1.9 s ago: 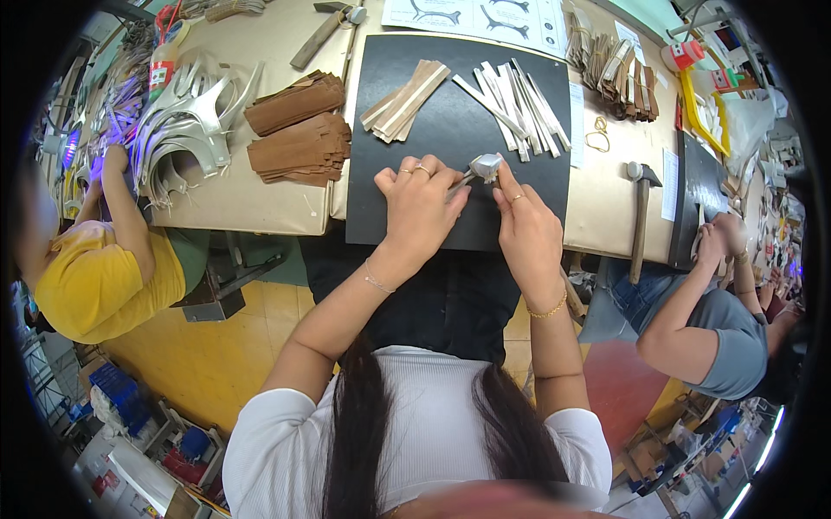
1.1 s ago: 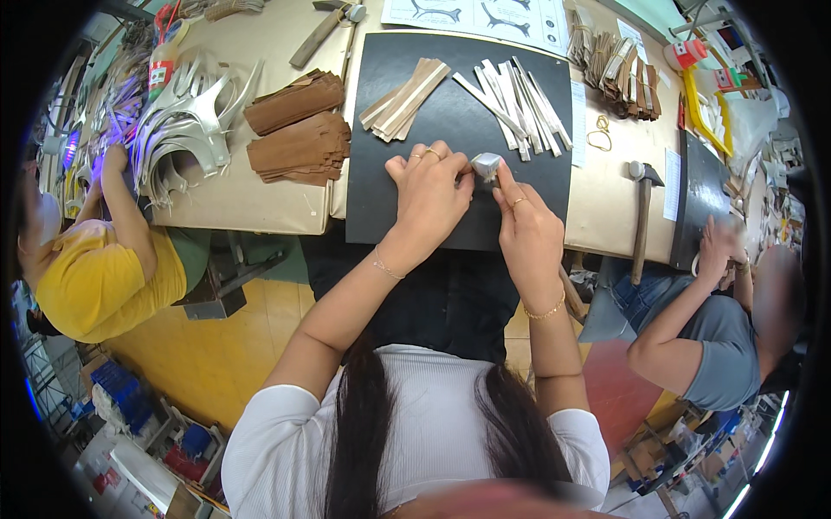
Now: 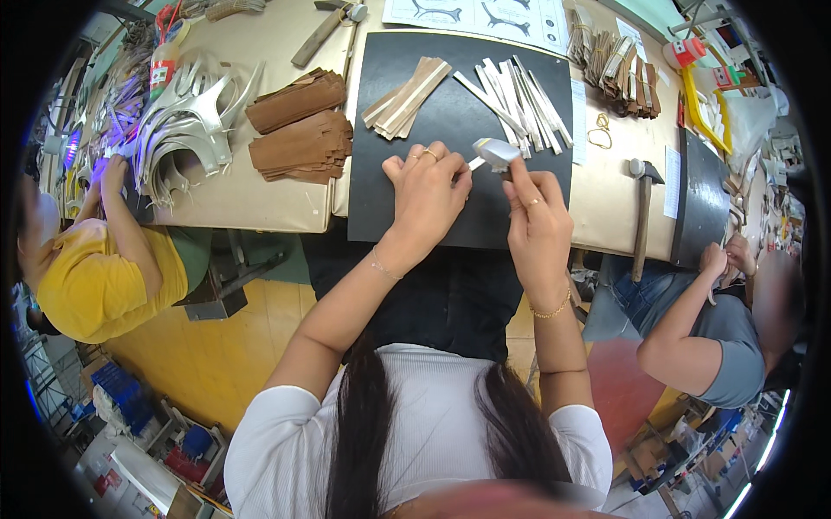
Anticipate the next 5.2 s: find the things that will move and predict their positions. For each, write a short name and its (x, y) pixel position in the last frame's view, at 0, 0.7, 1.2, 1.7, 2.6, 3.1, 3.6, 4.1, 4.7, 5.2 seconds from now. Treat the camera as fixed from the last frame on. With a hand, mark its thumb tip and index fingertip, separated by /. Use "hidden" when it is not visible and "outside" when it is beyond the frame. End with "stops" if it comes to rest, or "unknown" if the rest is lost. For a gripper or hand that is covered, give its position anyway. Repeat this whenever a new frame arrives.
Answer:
hammer with taped steel head: (497, 154) (478, 165) (484, 160) (494, 152) (466, 172) (456, 177) (471, 166) (467, 168) (460, 168) (447, 186)
narrow silver leather strip: (473, 165) (463, 169) (457, 172) (463, 167) (452, 175) (468, 160) (456, 165) (452, 170) (449, 174) (457, 161)
left hand: (463, 176)/(460, 178) (456, 180)/(451, 183) (455, 179)/(449, 176) (455, 179)/(450, 177) (445, 185)/(440, 186) (441, 191)/(435, 191) (441, 186)/(437, 185) (440, 189)/(435, 189) (434, 196)/(428, 197) (429, 203)/(423, 203)
right hand: (504, 187)/(507, 149) (496, 190)/(495, 154) (498, 184)/(496, 152) (494, 187)/(496, 150) (480, 196)/(476, 161) (477, 200)/(472, 163) (485, 191)/(481, 157) (478, 196)/(476, 157) (475, 198)/(473, 160) (461, 214)/(453, 175)

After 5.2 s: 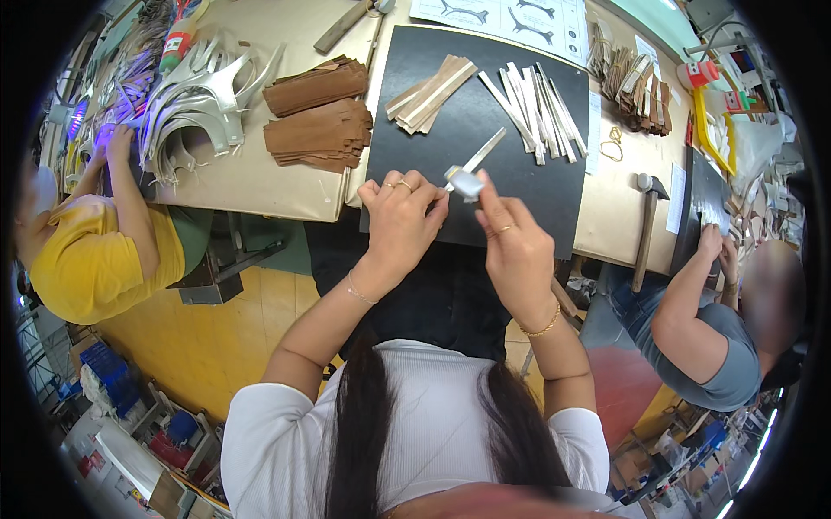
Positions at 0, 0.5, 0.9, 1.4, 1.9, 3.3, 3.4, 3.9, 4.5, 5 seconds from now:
hammer with taped steel head: (465, 184) (453, 186) (441, 199) (572, 183) (566, 198) (532, 192) (530, 193) (523, 185) (528, 163) (518, 173)
narrow silver leather strip: (474, 161) (467, 167) (466, 168) (488, 170) (509, 102) hidden hidden hidden hidden hidden
left hand: (442, 200)/(436, 200) (425, 211)/(420, 209) (419, 211)/(416, 204) (484, 220)/(491, 193) (507, 152)/(510, 116) (462, 184)/(461, 171) (484, 189)/(490, 173) (477, 187)/(496, 179) (473, 189)/(495, 178) (491, 186)/(486, 178)
right hand: (476, 213)/(472, 174) (468, 218)/(461, 181) (458, 223)/(451, 185) (572, 210)/(579, 183) (568, 223)/(575, 198) (538, 217)/(545, 188) (538, 217)/(545, 186) (531, 208)/(536, 175) (528, 192)/(536, 155) (526, 198)/(532, 164)

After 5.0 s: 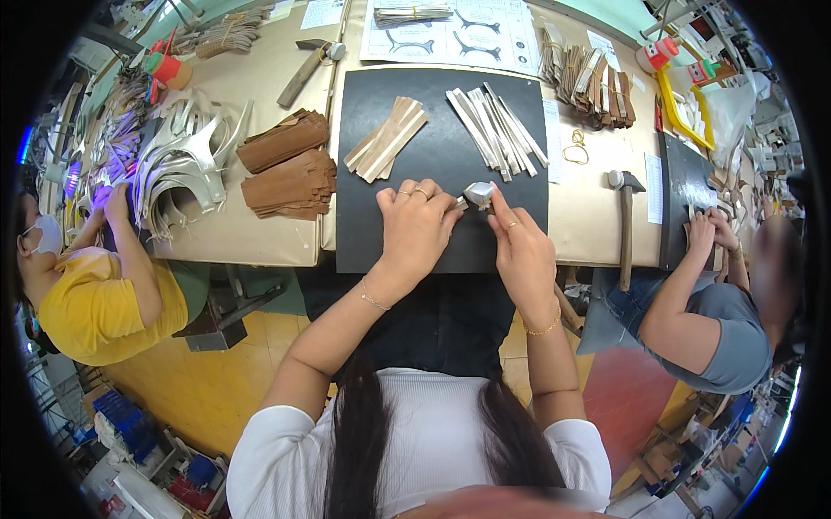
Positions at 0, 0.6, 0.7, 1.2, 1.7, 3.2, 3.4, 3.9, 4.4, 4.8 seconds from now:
hammer with taped steel head: (479, 196) (476, 201) (475, 201) (474, 201) (484, 195) (498, 176) (473, 193) (475, 192) (489, 177) (485, 183)
right hand: (491, 219)/(491, 185) (488, 225)/(487, 190) (488, 225)/(487, 190) (487, 224)/(486, 191) (492, 223)/(493, 185) (500, 207)/(502, 171) (491, 217)/(487, 180) (487, 217)/(485, 184) (494, 209)/(494, 170) (486, 211)/(488, 173)

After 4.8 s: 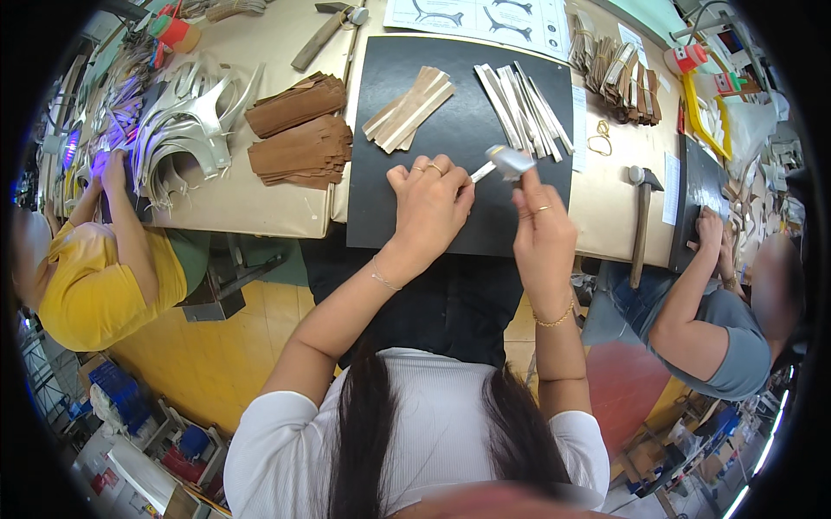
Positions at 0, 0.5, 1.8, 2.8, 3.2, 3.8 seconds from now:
hammer with taped steel head: (510, 163) (492, 171) (498, 165) (490, 169) (505, 161) (481, 187)
left hand: (469, 189)/(463, 187) (459, 193)/(455, 191) (459, 190)/(456, 190) (455, 194)/(450, 193) (455, 195)/(451, 196) (449, 201)/(443, 202)
right hand: (509, 193)/(515, 154) (506, 198)/(505, 163) (508, 196)/(510, 155) (500, 196)/(502, 160) (508, 198)/(512, 155) (488, 212)/(489, 170)

